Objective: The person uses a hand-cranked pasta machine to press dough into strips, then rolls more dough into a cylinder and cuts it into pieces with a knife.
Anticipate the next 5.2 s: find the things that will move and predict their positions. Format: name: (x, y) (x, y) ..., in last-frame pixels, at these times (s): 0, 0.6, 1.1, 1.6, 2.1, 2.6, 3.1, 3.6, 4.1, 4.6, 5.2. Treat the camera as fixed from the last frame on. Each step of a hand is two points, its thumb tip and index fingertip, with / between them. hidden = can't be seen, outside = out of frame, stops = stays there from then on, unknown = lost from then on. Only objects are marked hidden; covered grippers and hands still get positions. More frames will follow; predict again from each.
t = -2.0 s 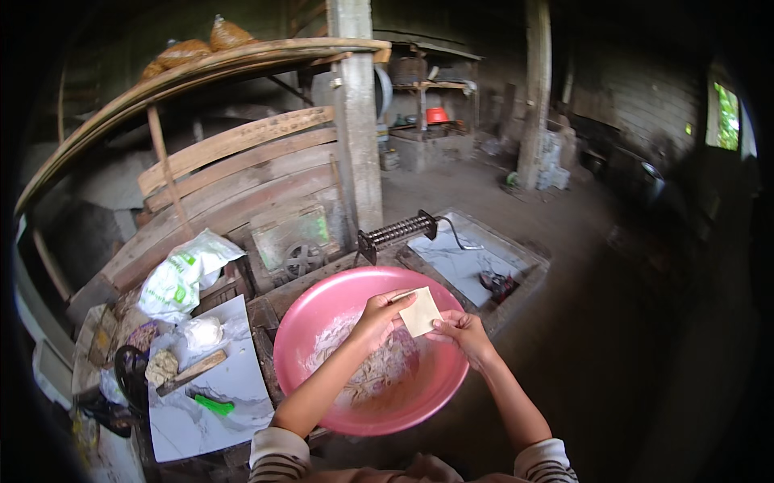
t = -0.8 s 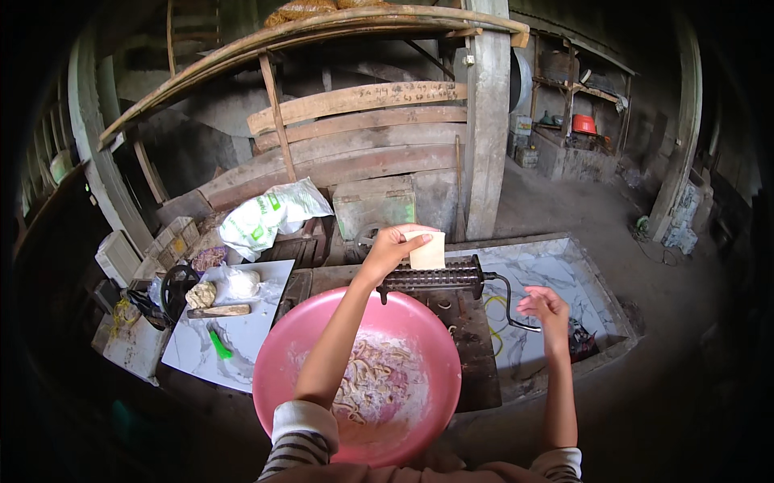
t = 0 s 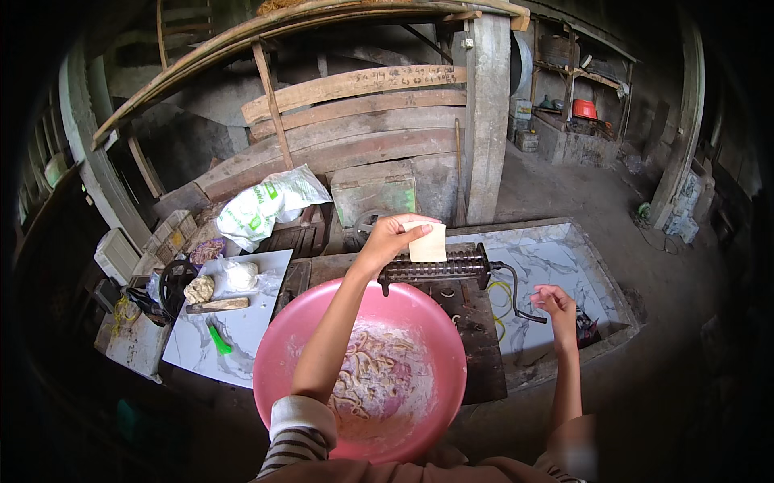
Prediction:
metal crank handle of pasta machine: (515, 293) (521, 296) (528, 268) (522, 238) (504, 258) (509, 283) (526, 283) (523, 250) (513, 243) (511, 274) (526, 277)
left hand: (429, 228)/(435, 224) (428, 228)/(433, 225) (428, 228)/(435, 222) (431, 237)/(437, 224) (407, 245)/(411, 242) (411, 280)/(431, 270) (407, 259)/(425, 251) (412, 267)/(425, 257) stops
right hand: (544, 289)/(535, 289) (539, 327)/(551, 323) (560, 264)/(563, 266) (536, 200)/(538, 201) (507, 247)/(511, 241) (513, 309)/(519, 306) (551, 302)/(557, 299) (554, 209)/(555, 214) (520, 207)/(522, 206) (511, 291)/(516, 288) (561, 295)/(564, 289)

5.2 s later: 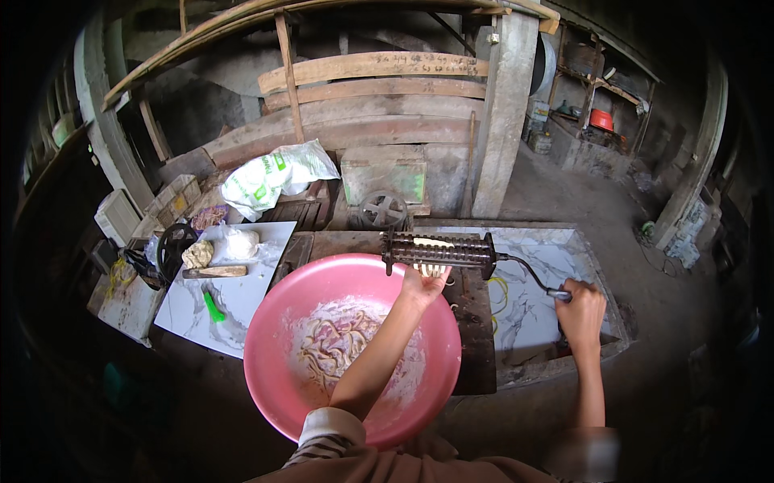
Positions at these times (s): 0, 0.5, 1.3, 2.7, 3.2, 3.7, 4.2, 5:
metal crank handle of pasta machine: (532, 273) (530, 235) (514, 277) (490, 307) stops
bunch of dough strips: (429, 269) (428, 271) (429, 282) (333, 368) (348, 364) (346, 364) (351, 363) (324, 346)
left hand: (419, 255)/(432, 246) (418, 256)/(429, 246) (417, 273)/(427, 263) (339, 342)/(351, 340) (351, 347)/(365, 341) (339, 340)/(362, 342) (347, 345)/(361, 337) (329, 339)/(326, 323)
right hand: (562, 296)/(567, 291) (559, 199)/(561, 200) (521, 307)/(524, 302) (377, 369)/(377, 363) (368, 367)/(373, 358) (364, 365)/(366, 360) (404, 348)/(406, 342) (386, 341)/(392, 338)

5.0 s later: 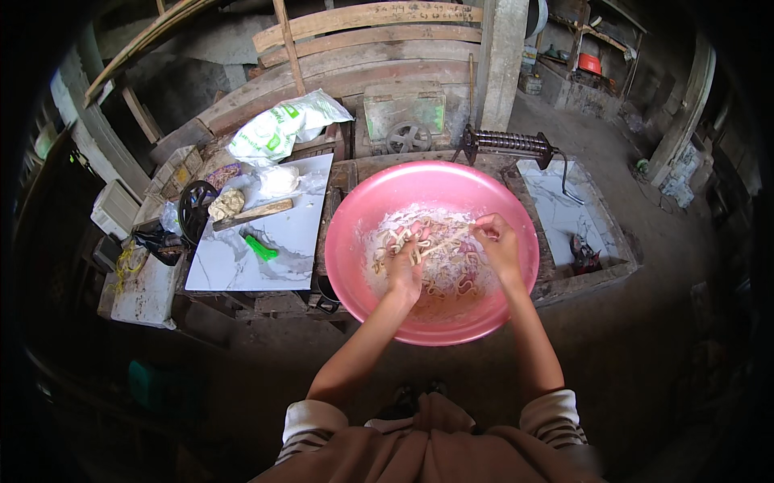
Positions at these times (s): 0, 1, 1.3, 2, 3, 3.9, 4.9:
bunch of dough strips: (408, 248) (430, 242) (430, 240) (425, 263) (427, 246) (415, 243) (418, 253)
left hand: (415, 238)/(404, 228) (433, 230)/(430, 215) (429, 227)/(425, 213) (430, 248)/(433, 239) (422, 228)/(422, 221) (414, 226)/(408, 217) (416, 238)/(418, 230)
right hand: (470, 230)/(475, 226) (444, 247)/(448, 238) (452, 238)/(454, 233) (466, 214)/(469, 211) (450, 241)/(454, 234) (472, 237)/(474, 230) (466, 247)/(468, 239)

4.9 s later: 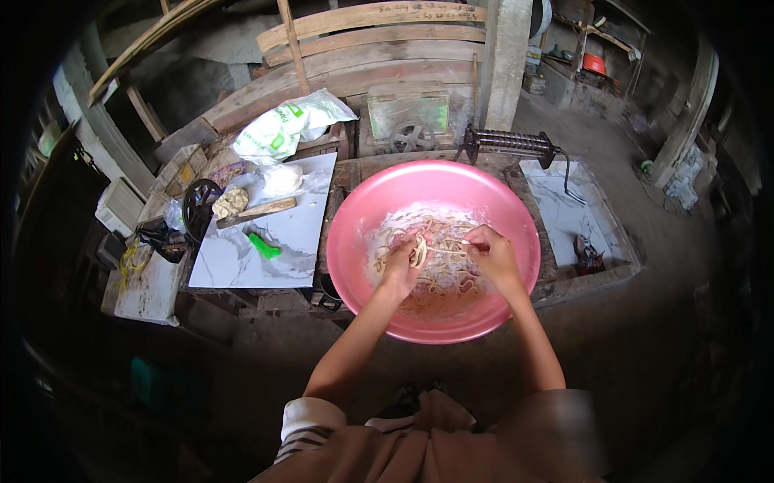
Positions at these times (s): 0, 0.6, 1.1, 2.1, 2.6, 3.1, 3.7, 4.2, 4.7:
bunch of dough strips: (420, 251) (434, 258) (442, 240) (437, 238) (440, 249) (428, 257) (449, 231) (445, 232) (407, 224)
left hand: (417, 237)/(420, 229) (427, 264)/(432, 251) (440, 242)/(443, 230) (427, 222)/(432, 218) (433, 231)/(442, 225) (431, 248)/(429, 236) (446, 237)/(443, 223) (437, 233)/(439, 218) (416, 226)/(416, 210)
right hand: (467, 246)/(469, 238) (483, 222)/(486, 213) (458, 256)/(459, 251) (467, 235)/(469, 226) (470, 203)/(472, 196) (486, 209)/(489, 205) (466, 224)/(465, 218) (461, 237)/(463, 223) (488, 223)/(489, 215)

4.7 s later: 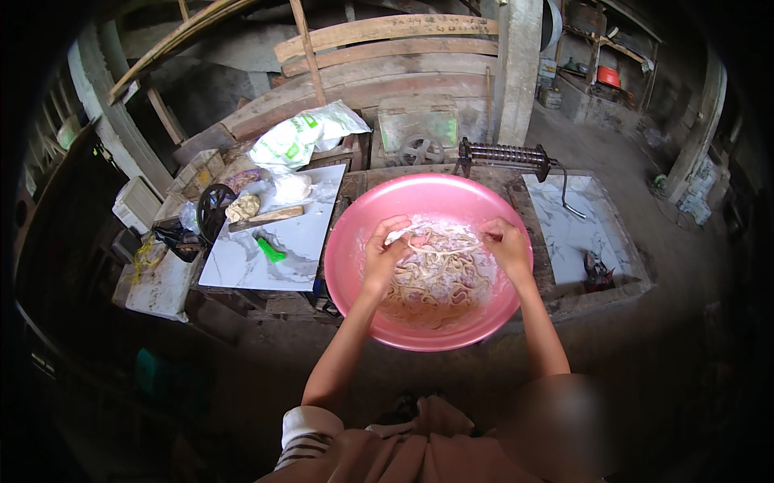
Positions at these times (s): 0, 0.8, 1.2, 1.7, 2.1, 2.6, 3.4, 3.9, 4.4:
bunch of dough strips: (402, 234) (432, 249) hidden hidden hidden hidden hidden hidden hidden
left hand: (409, 236)/(410, 221) (420, 238)/(426, 223) (402, 254)/(412, 242) (299, 391)/(301, 388) (297, 441)/(298, 445) (230, 327)/(233, 323) (259, 220)/(257, 193) (263, 219)/(258, 195) (265, 222)/(261, 195)
right hand: (483, 235)/(484, 227) (479, 235)/(479, 230) (473, 246)/(469, 238) (351, 388)/(350, 386) (381, 381)/(382, 385) (255, 320)/(253, 320) (264, 211)/(279, 193) (275, 200)/(280, 197) (278, 196)/(284, 200)

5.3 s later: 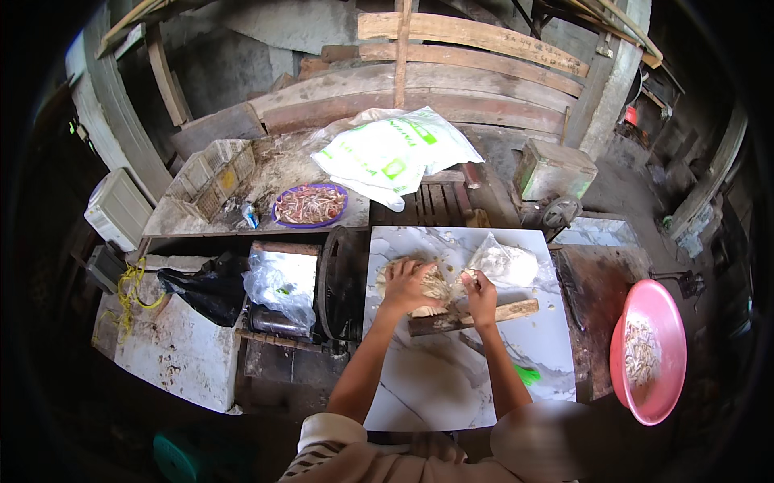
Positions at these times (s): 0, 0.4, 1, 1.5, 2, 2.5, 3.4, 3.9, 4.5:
small piece of dough: (468, 279) (473, 303) (501, 346) (487, 359) (483, 357) (503, 333) (461, 358) (472, 369) (460, 373)
left hand: (438, 306)/(432, 263) (474, 276)/(480, 267) (473, 316)/(487, 328) (485, 338)/(487, 330) (436, 322)/(424, 310) (512, 325)/(505, 301) (454, 327)/(459, 313) (462, 337)/(471, 324) (439, 334)/(454, 321)
right hand: (463, 275)/(465, 276) (489, 304)/(481, 291) (512, 348)/(507, 338) (503, 333)/(481, 324) (509, 325)/(490, 345) (509, 315)/(517, 294) (472, 352)/(465, 328) (479, 356)/(472, 337) (461, 374)/(455, 361)

